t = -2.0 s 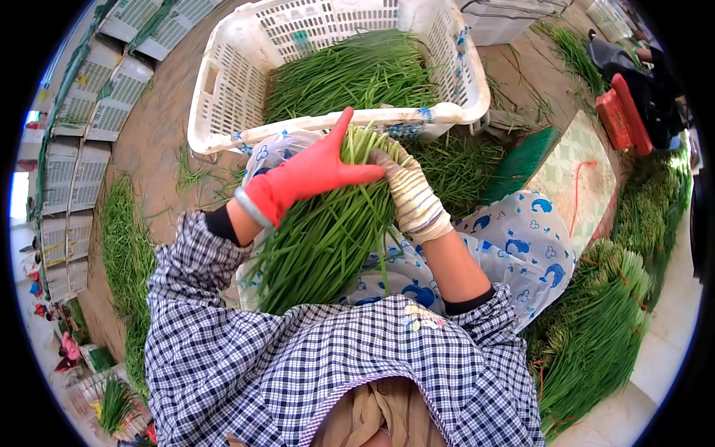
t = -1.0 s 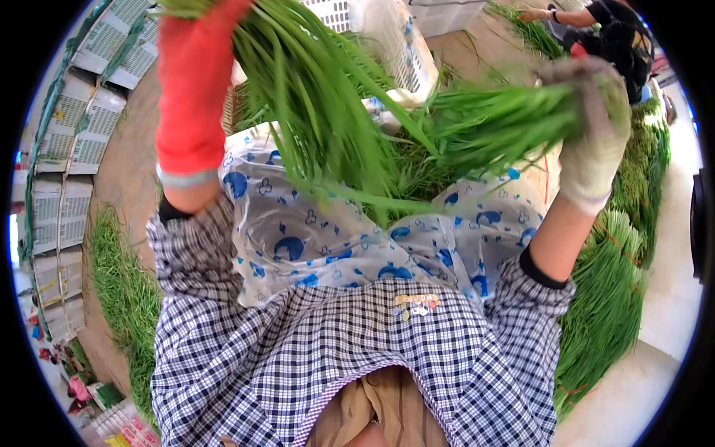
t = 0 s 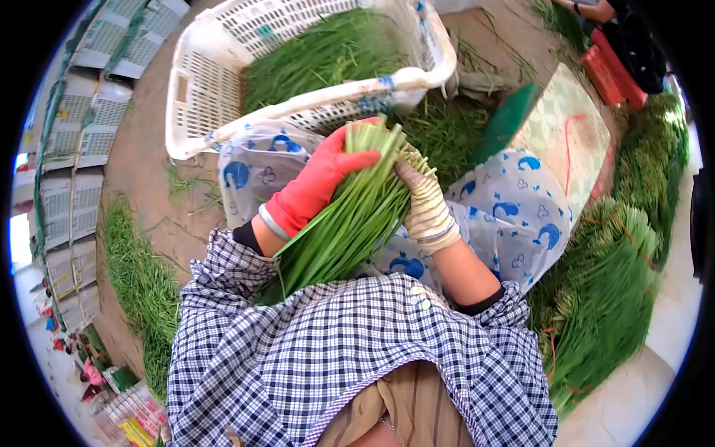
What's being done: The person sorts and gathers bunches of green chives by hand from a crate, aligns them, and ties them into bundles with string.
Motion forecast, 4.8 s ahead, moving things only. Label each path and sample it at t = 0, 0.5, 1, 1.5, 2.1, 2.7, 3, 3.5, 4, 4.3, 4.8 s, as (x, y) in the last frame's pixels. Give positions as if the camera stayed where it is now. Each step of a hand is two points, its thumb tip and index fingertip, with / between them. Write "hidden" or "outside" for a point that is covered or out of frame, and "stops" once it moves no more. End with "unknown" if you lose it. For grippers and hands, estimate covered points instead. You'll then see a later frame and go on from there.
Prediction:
bunch of green chives: (346, 212) (382, 222) (382, 225) (373, 225) (393, 223) (445, 132) (517, 121) (503, 119) (509, 118) (509, 125) (495, 124)
left hand: (379, 152)/(382, 122) (360, 219)/(396, 208) (364, 209)/(395, 200) (369, 197)/(398, 198) (379, 204)/(397, 199) (283, 187)/(315, 166) (291, 119)/(301, 95) (400, 100)/(398, 118) (452, 111)/(450, 83) (406, 120)/(406, 109) (395, 126)/(391, 128)
right hand: (398, 155)/(386, 141) (448, 171)/(432, 125) (418, 182)/(406, 147) (418, 183)/(416, 170) (450, 213)/(430, 173) (645, 143)/(645, 124) (659, 148)/(657, 133) (647, 138)/(646, 125) (651, 124)/(651, 107) (646, 128)/(650, 115) (631, 111)/(641, 106)

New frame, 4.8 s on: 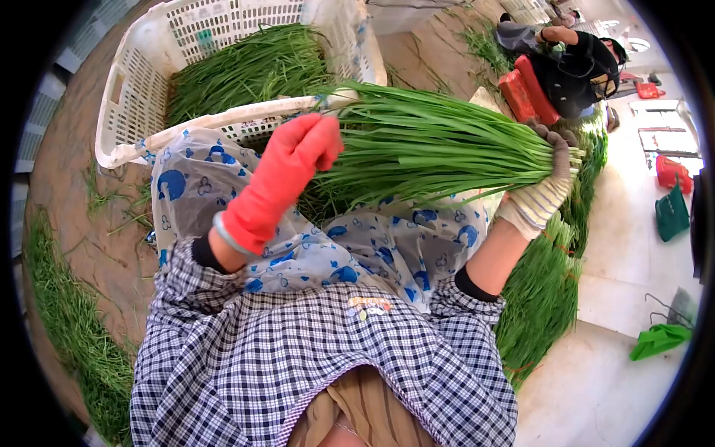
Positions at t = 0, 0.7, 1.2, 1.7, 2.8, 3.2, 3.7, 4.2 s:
bunch of green chives: (436, 148) (289, 152) (281, 137) (285, 132) (277, 137) (277, 138) (280, 134) (289, 137)
left hand: (342, 146)/(337, 147) (266, 222)/(259, 204) (253, 227)/(242, 219) (278, 238)/(274, 212) (291, 250)/(304, 225) (293, 252)/(305, 237) stops
right hand: (557, 136)/(566, 131) (270, 253)/(263, 247) (268, 262)/(254, 258) (255, 267)/(226, 233) (327, 81)/(326, 75) (330, 85)/(337, 78) (392, 44)/(391, 47) (423, 87)/(423, 75)

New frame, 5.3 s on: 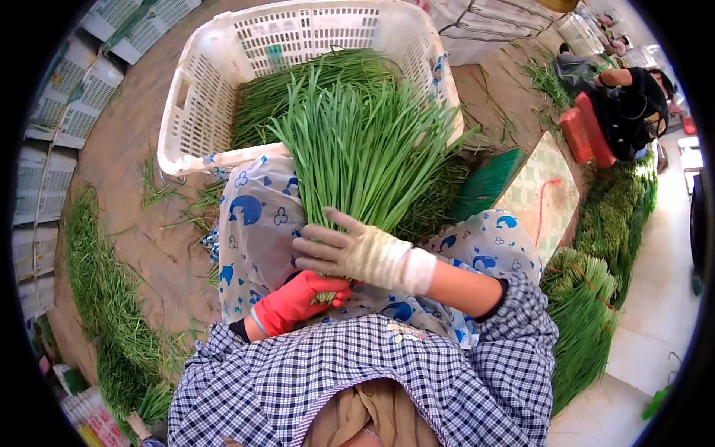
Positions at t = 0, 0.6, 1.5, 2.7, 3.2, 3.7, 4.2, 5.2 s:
bunch of green chives: (357, 173) (485, 136) (462, 205) (556, 213) (553, 219) stops
bunch of green chives: hidden hidden hidden hidden hidden (343, 71) (342, 73) (303, 62)
left hand: (343, 294)/(356, 283) (296, 163)/(303, 26) (473, 204)/(475, 138) (281, 109)/(276, 68) (334, 85)/(329, 48) (340, 86)/(340, 56) (337, 86)/(339, 56) (293, 98)/(298, 66)
right hand: (340, 259)/(303, 251) (488, 173)/(468, 44) (469, 122)/(488, 100) (531, 201)/(545, 171) (425, 149)/(424, 106) (418, 153)/(414, 118) (418, 152)/(413, 117) (312, 60)/(328, 37)

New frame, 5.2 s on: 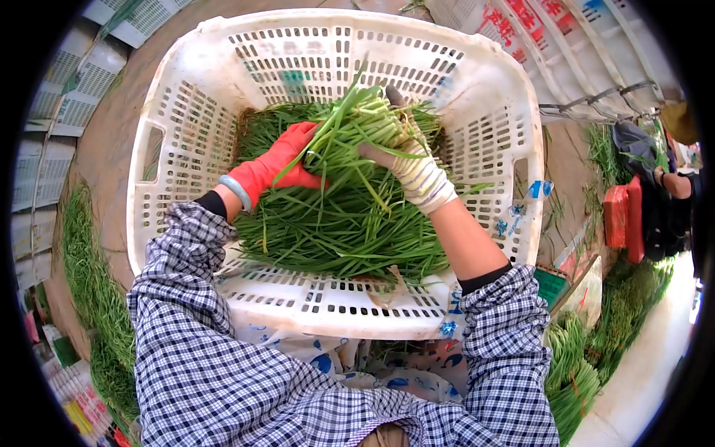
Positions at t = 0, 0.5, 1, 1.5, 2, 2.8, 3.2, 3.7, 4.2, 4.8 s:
bunch of green chives: (341, 134) (305, 146) (389, 100) (417, 149) (376, 188) (501, 190) outside (336, 434) (326, 420) outside
left hand: (319, 184)/(331, 128) (312, 191)/(323, 131) (240, 140)/(241, 115) (334, 58)/(391, 40) (368, 159)/(383, 160) (515, 379)/(515, 105) unknown
right hand: (357, 154)/(387, 94) (283, 169)/(298, 100) (512, 47)/(499, 17) (608, 5)/outside (403, 151)/(423, 153) (559, 280)/(539, 117) outside outside/(370, 405) (506, 395)/(497, 368) (538, 395)/(547, 381)

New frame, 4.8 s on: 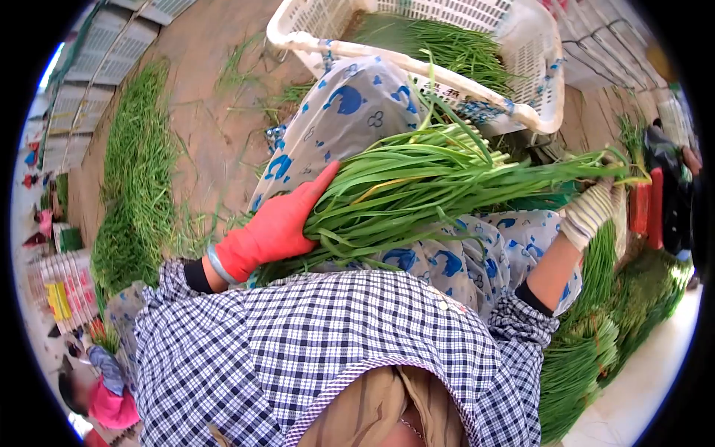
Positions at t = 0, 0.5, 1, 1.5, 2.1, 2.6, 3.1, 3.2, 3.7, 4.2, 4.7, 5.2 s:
bunch of green chives: (391, 196) (358, 204) (421, 199) (419, 203) (407, 206) (393, 210) (391, 210) (391, 212) (380, 219) (373, 220) (417, 202) (413, 193)
left hand: (324, 235)/(333, 159) (324, 234)/(338, 164) (313, 231)/(331, 184) (313, 223)/(332, 190) (310, 220)/(341, 203) (310, 220)/(343, 203) (308, 220)/(342, 199) (308, 220)/(342, 200) (310, 223)/(341, 200) (313, 222)/(342, 198) (314, 228)/(331, 187) (313, 228)/(324, 184)
right hand: (596, 162)/(598, 153) (431, 167)/(430, 144) (654, 213)/(648, 204) (546, 188)/(559, 181) (454, 148)/(454, 148) (495, 136)/(493, 136) (528, 80)/(506, 98) (594, 92)/(575, 101) (364, 185)/(363, 172) (358, 174)/(356, 164) (678, 219)/(683, 194) (560, 180)/(559, 172)

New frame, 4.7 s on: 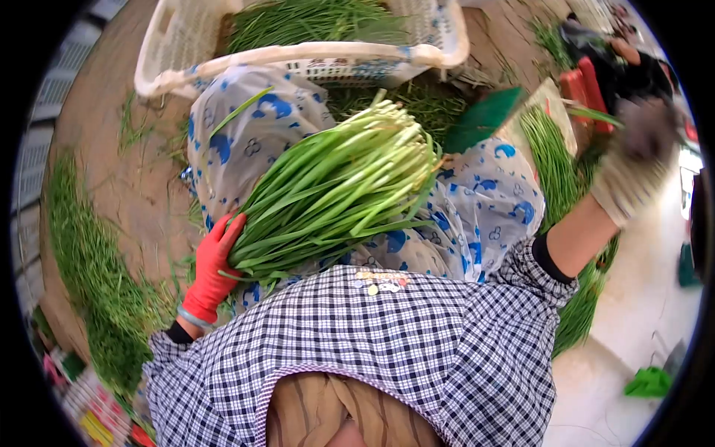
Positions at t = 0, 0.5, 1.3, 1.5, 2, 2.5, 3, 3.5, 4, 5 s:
bunch of green chives: (335, 190) (330, 182) (322, 177) (321, 179) (335, 172) (320, 175) (328, 177) (324, 175) (322, 176) (333, 175)
left hand: (251, 259)/(245, 216) (251, 258)/(238, 216) (264, 253)/(249, 208) (265, 254)/(250, 208) (256, 274)/(249, 217) (353, 146)/(359, 63) (386, 146)/(396, 73) (379, 130)/(396, 82) (379, 129)/(396, 87) (390, 112)/(399, 84)
right hand: (632, 117)/(631, 89) (477, 110)/(474, 101) (446, 113)/(442, 108) (442, 106)/(442, 101) (411, 149)/(375, 123) (406, 131)/(377, 103) (403, 129)/(387, 103) (403, 128)/(390, 104) (393, 120)/(387, 104) (419, 122)/(418, 107)

